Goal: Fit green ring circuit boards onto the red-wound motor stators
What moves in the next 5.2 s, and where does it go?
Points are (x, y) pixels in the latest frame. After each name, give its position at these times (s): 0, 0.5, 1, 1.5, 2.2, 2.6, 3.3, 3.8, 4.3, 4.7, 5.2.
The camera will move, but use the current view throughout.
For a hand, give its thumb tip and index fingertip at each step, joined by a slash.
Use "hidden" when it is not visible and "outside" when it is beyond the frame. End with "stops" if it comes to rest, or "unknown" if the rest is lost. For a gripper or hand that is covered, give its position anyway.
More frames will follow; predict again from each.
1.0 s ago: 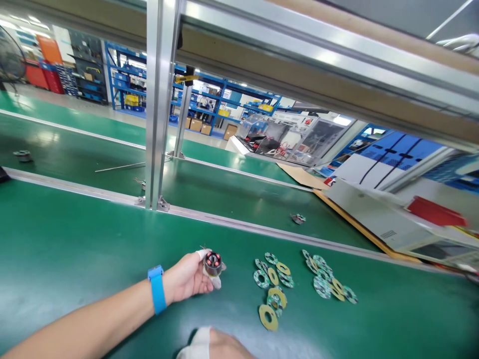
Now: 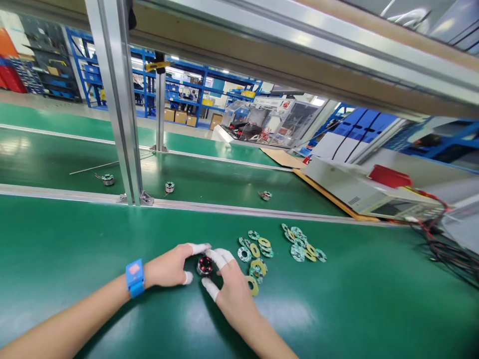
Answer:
green ring circuit board: (244, 254) (244, 254) (242, 253) (218, 265) (207, 262) (205, 262) (215, 261) (217, 259) (219, 257) (224, 256) (226, 261)
left hand: (189, 276)/(211, 246) (204, 274)/(210, 268) (203, 277)/(209, 266) (207, 262)/(203, 251) (211, 281)/(199, 265) (212, 278)/(200, 266) (204, 256)/(201, 260) (201, 258)/(202, 267) (204, 256)/(202, 263) (210, 291)/(204, 268) (211, 291)/(201, 270)
right hand: (210, 277)/(206, 251) (219, 280)/(205, 285) (244, 251)/(240, 243) (220, 273)/(219, 250) (210, 267)/(207, 255) (209, 269)/(205, 256) (213, 257)/(213, 259) (211, 260)/(213, 269) (217, 259)/(216, 263) (223, 266)/(222, 250) (225, 266)/(226, 253)

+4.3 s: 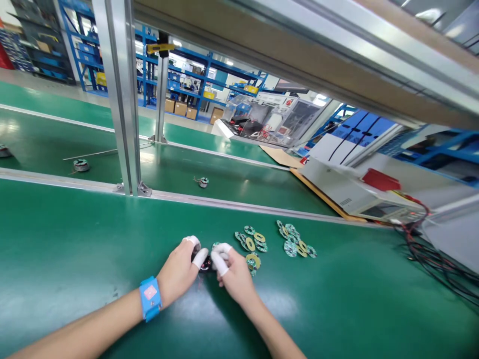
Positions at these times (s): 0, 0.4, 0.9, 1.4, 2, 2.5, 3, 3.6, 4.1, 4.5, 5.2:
green ring circuit board: (216, 249) (221, 248) (222, 253) (215, 255) (205, 257) stops
left hand: (202, 248)/(200, 254) (206, 281)/(201, 260) (207, 281)/(198, 261) (210, 277)/(197, 262) (211, 269)/(197, 262) (212, 269)/(198, 262) (208, 268)/(197, 263) (203, 271)/(196, 263) (201, 270)/(196, 263) (201, 269)/(196, 264) (206, 272)/(199, 261)
right hand: (214, 251)/(213, 255) (220, 258)/(219, 243) (221, 259)/(223, 246) (215, 260)/(211, 247) (208, 265)/(203, 248) (206, 265)/(203, 249) (209, 264)/(205, 250) (205, 262)/(202, 253) (207, 265)/(203, 252) (205, 268)/(204, 261) (210, 271)/(205, 248)

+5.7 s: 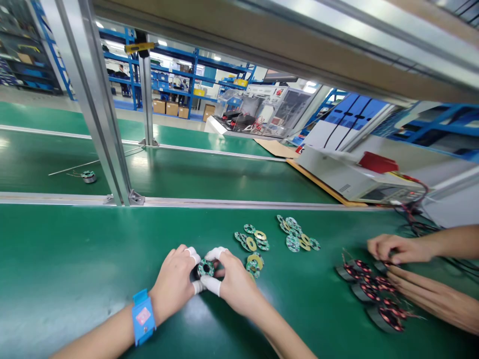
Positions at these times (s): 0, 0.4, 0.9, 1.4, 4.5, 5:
red-wound motor stator: (204, 270) (207, 271) (214, 271) (211, 270) (166, 193) hidden
green ring circuit board: (206, 268) (207, 269) (211, 268) (209, 268) (166, 190) hidden
left hand: (203, 276)/(198, 273) (206, 276)/(199, 274) (193, 278)/(207, 276) (198, 288)/(206, 289) unknown
right hand: (207, 279)/(204, 264) (208, 278)/(205, 266) (207, 279)/(204, 264) (213, 279)/(203, 261) (202, 265)/(204, 238) (264, 266)/(256, 250)

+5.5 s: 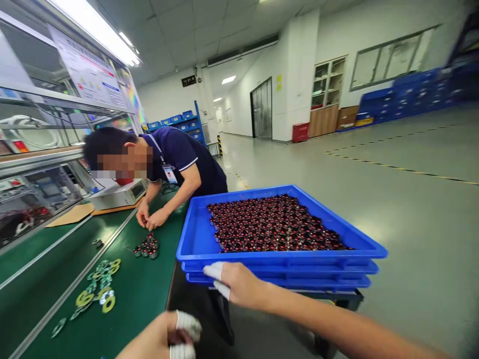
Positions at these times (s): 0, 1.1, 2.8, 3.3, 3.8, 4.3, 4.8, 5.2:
bunch of red-wound stators: hidden (222, 238) hidden hidden outside stops
bunch of red-wound stators: hidden (235, 235) (237, 234) (212, 269) (167, 330) outside outside outside
left hand: (190, 338)/(193, 327) (223, 240)/(226, 235) unknown
right hand: (218, 283)/(204, 274) (234, 236)/(232, 236) (241, 240)/(237, 238) unknown

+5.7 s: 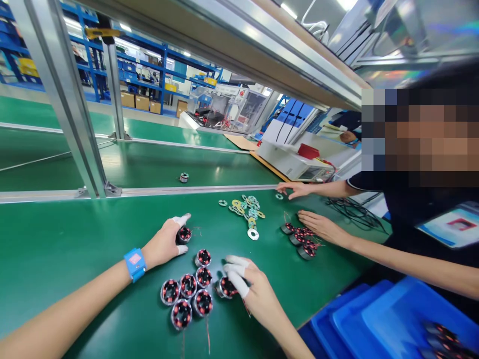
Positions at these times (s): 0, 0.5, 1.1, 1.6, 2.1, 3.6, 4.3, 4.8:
green ring circuit board: (222, 202) (222, 202) (222, 202) (222, 202) (217, 205) (201, 220) (196, 224) (198, 224)
left hand: (184, 245)/(188, 214) (184, 241)/(190, 216) (186, 238)/(192, 236) (186, 240)/(194, 230) (179, 227)/(189, 215) (193, 239)/(184, 231) (185, 225)/(188, 231) (184, 224)/(186, 230)
right hand: (229, 267)/(221, 269) (212, 248)/(203, 235) (201, 247)/(189, 244) (212, 233)/(202, 225) (216, 210)/(217, 204) (200, 226)/(196, 217) (189, 226)/(193, 229) (191, 228)/(193, 231)

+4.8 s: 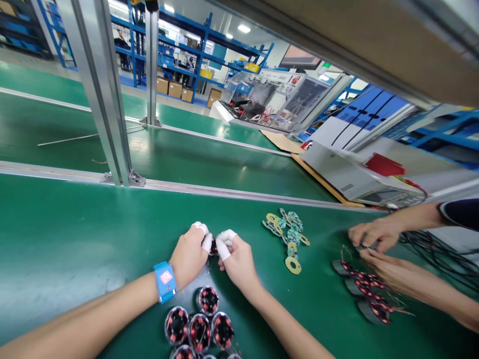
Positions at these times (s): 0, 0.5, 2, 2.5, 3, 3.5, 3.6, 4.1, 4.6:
green ring circuit board: (224, 239) (225, 238) (213, 245) (213, 247) (214, 246) (213, 246) (213, 246) (213, 246) (219, 246)
left hand: (207, 235)/(208, 243) (220, 258)/(208, 237) (211, 258)/(203, 248) (211, 258)/(203, 248) (211, 258)/(202, 248) (210, 256)/(204, 249) (210, 257)/(203, 248) (208, 264)/(206, 244) (210, 257)/(211, 257)
right hand: (215, 242)/(216, 245) (231, 243)/(229, 226) (213, 253)/(214, 238) (214, 252)/(213, 237) (214, 253)/(209, 237) (213, 253)/(209, 240) (213, 254)/(209, 240) (213, 253)/(209, 240) (216, 257)/(210, 239)

